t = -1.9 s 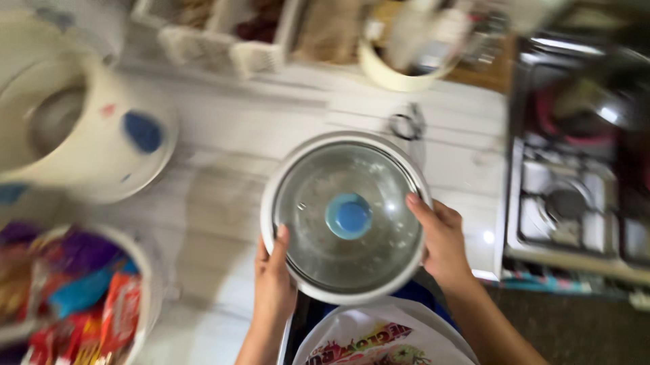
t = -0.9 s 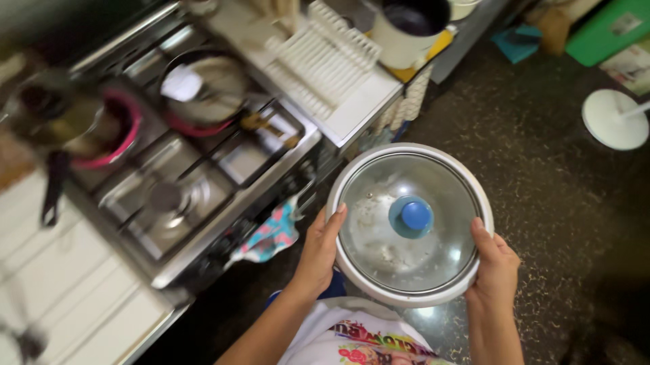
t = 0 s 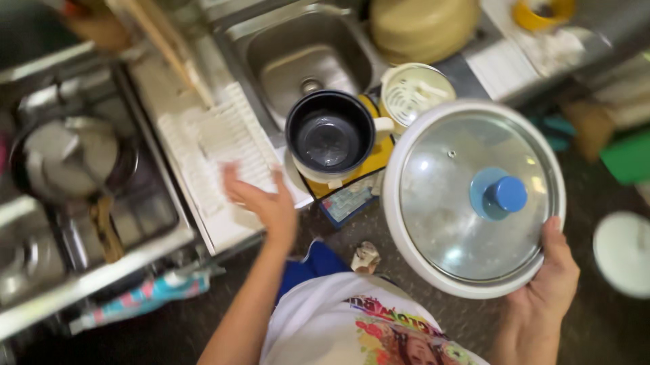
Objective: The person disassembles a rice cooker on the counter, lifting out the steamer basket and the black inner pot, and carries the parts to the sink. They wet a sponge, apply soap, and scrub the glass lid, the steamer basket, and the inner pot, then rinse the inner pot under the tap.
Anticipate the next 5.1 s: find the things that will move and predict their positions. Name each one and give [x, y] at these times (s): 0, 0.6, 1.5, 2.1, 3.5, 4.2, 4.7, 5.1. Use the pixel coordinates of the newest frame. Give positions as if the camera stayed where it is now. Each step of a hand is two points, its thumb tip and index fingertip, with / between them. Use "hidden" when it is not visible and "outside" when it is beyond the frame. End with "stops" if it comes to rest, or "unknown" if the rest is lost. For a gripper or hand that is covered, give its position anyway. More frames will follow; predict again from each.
rice cooker pot with blue-knobbed glass lid: [475, 199] [368, 139] [305, 124] [210, 141] [200, 145] stops
white slotted plastic rack: [219, 147] [234, 163] [233, 164] hidden hidden hidden hidden hidden
left hand: [277, 168]/[229, 165] [212, 197]/[192, 185] [249, 188]/[215, 173] [234, 205]/[184, 197] [452, 88]/[443, 87] [375, 21]/[369, 22] outside/[333, 1] outside/[392, 4]
right hand: [554, 222]/[535, 210] [440, 115]/[423, 112] [365, 110]/[355, 105] [250, 121]/[249, 124] [479, 53]/[475, 46] outside outside outside

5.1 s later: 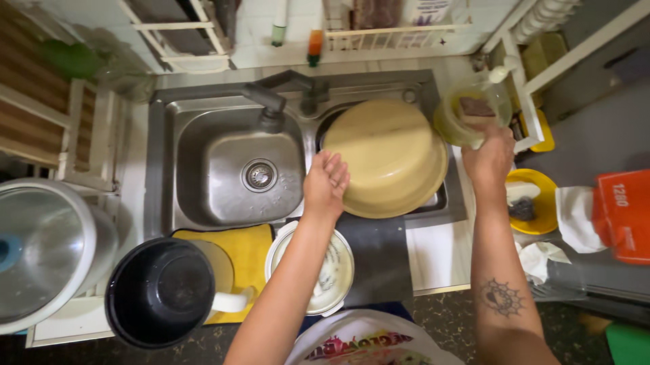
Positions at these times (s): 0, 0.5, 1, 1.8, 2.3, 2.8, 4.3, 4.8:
small glass lid with white handle: [320, 269] [320, 269] [320, 269] [320, 269] [320, 269] [320, 269] [311, 269] [308, 258]
clear dish soap container with white pump: [473, 112] [475, 110] [483, 120] [400, 268] stops
yellow sponge with purple scouring side: [476, 108] [474, 108] [483, 120] [395, 269] [396, 264] stops
left hand: [320, 153]/[329, 151] [339, 174]/[341, 173] [346, 198]/[349, 191] [373, 287]/[373, 270] [387, 291]/[375, 266] [388, 294]/[378, 267] [297, 319]/[290, 304] [280, 283]/[281, 259]
right hand: [466, 139]/[475, 126] [463, 139]/[473, 126] [465, 161]/[476, 151] [375, 303]/[381, 293] [405, 221]/[413, 224] [413, 210]/[412, 208] [308, 293]/[320, 271] [315, 284]/[313, 267]

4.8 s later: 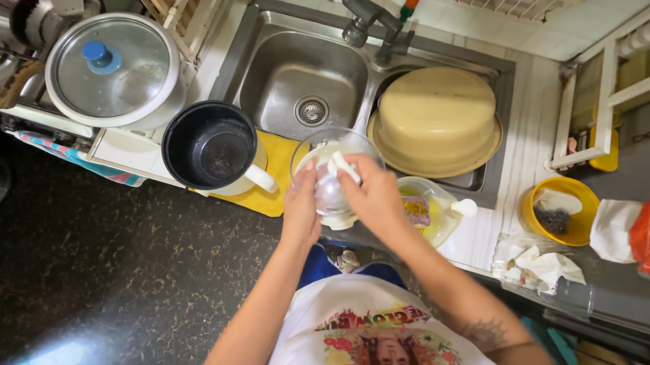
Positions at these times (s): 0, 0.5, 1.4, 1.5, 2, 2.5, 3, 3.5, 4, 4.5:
small glass lid with white handle: [337, 170] [338, 108] [343, 86] [347, 85] [341, 95] [340, 101] [315, 101] [302, 94] [296, 92] [295, 86]
dark gray swivel faucet: [364, 15] [379, 24] [366, 17] stops
yellow sponge with purple scouring side: [414, 211] [414, 211] [414, 211] [414, 211] [414, 211] [399, 213] [398, 182] [278, 43] [271, 52] [271, 43]
left hand: [311, 167]/[317, 156] [305, 93]/[320, 90] [313, 77]/[325, 85] [316, 76]/[327, 85] [325, 73]/[338, 77] [323, 89]/[320, 83] [279, 73]/[290, 75] [249, 49]/[269, 54] [255, 53]/[273, 61] [246, 46]/[265, 54]
right hand: [342, 176]/[344, 165] [407, 59]/[413, 28] [359, 63]/[355, 61] [358, 60]/[355, 56] [339, 93]/[330, 77] [400, 208]/[392, 176] [382, 182]/[388, 140] [263, 50]/[271, 19] [269, 54]/[265, 38] [257, 51]/[261, 28]

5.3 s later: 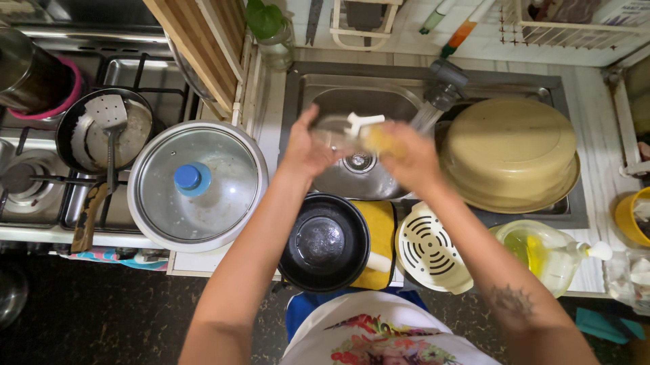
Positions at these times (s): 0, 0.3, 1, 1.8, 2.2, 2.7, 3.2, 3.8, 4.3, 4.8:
small glass lid with white handle: [345, 133] [356, 133] [346, 122] [380, 143] [379, 144] [361, 147] [347, 134] [365, 152] [370, 151] [374, 147]
yellow sponge with purple scouring side: [381, 140] [393, 135] [353, 87] [451, 110] [453, 107] [355, 107] [346, 182] [349, 129] [416, 122] [395, 134]
left hand: [311, 108]/[338, 120] [327, 127]/[341, 115] [340, 132]/[341, 111] [370, 145]/[373, 129] [376, 147]/[376, 130] [352, 129]/[361, 129] [310, 134]/[321, 124] [347, 134]/[354, 130] [337, 135]/[346, 127] [338, 117]/[350, 125]
right hand: [382, 152]/[383, 125] [396, 130]/[396, 118] [349, 92]/[351, 78] [468, 87]/[458, 87] [459, 81]/[455, 79] [350, 113]/[359, 100] [340, 176]/[345, 167] [341, 122]/[352, 120] [436, 112]/[431, 114] [384, 158]/[378, 133]

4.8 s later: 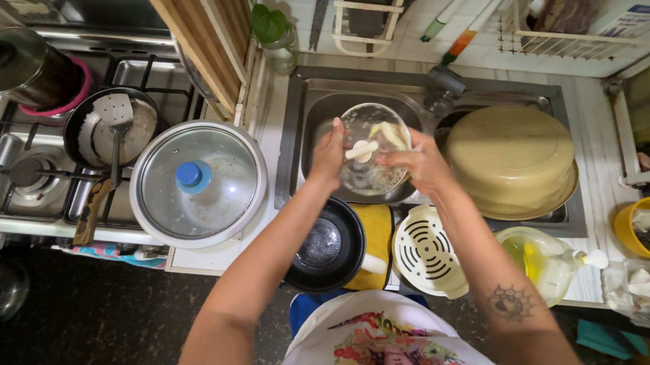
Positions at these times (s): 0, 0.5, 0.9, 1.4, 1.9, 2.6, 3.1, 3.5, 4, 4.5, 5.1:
small glass lid with white handle: [372, 149] [356, 149] [346, 136] [358, 135] [364, 161] [381, 172] [376, 166] [377, 166] [377, 161] [352, 136] [352, 159]
yellow sponge with purple scouring side: [392, 137] [361, 152] [340, 161] [392, 132] [411, 155] [407, 124] [402, 120] [370, 137] [413, 113] [402, 127] [429, 198]
left hand: [337, 119]/[349, 128] [330, 134]/[345, 131] [314, 123]/[336, 117] [318, 118]/[341, 137] [348, 166]/[356, 139] [376, 182]/[380, 161] [372, 177]/[375, 164] [374, 179]/[374, 173] [371, 182]/[373, 170] [340, 149]/[340, 132] [349, 152]/[347, 141]
right hand: [380, 160]/[375, 135] [376, 171]/[360, 153] [346, 173]/[335, 153] [375, 147]/[381, 127] [409, 166]/[408, 144] [396, 117]/[395, 115] [406, 106]/[405, 115] [356, 137]/[365, 136] [416, 97]/[413, 105] [396, 129]/[405, 111] [428, 206]/[437, 183]

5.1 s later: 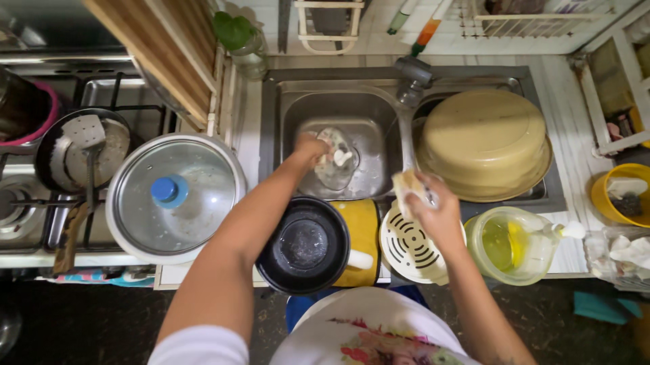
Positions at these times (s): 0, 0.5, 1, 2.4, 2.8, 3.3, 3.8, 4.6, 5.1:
small glass lid with white handle: [335, 158] [331, 171] [340, 167] [327, 168] stops
cream plastic steamer basket: [419, 241] [419, 241] [422, 238] [391, 180] [376, 174] [379, 167] [378, 166] [364, 139] [378, 152]
yellow sponge with purple scouring side: [410, 190] [415, 230] [412, 235] [400, 181] [391, 184] [397, 180] [398, 158] [421, 164] [426, 142]
left hand: [331, 152]/[329, 141] [327, 162]/[323, 158] [335, 160]/[330, 158] [360, 162]/[359, 142] [341, 155]/[342, 139] [342, 151]/[342, 132] [350, 151]/[351, 131] [313, 152]/[313, 133] [334, 155]/[349, 158]
right hand: [410, 197]/[417, 173] [410, 238]/[421, 216] [409, 246]/[422, 218] [402, 182]/[395, 167] [396, 183]/[392, 170] [397, 183]/[386, 180] [397, 169]/[389, 159] [414, 166]/[428, 152] [419, 168]/[429, 145]

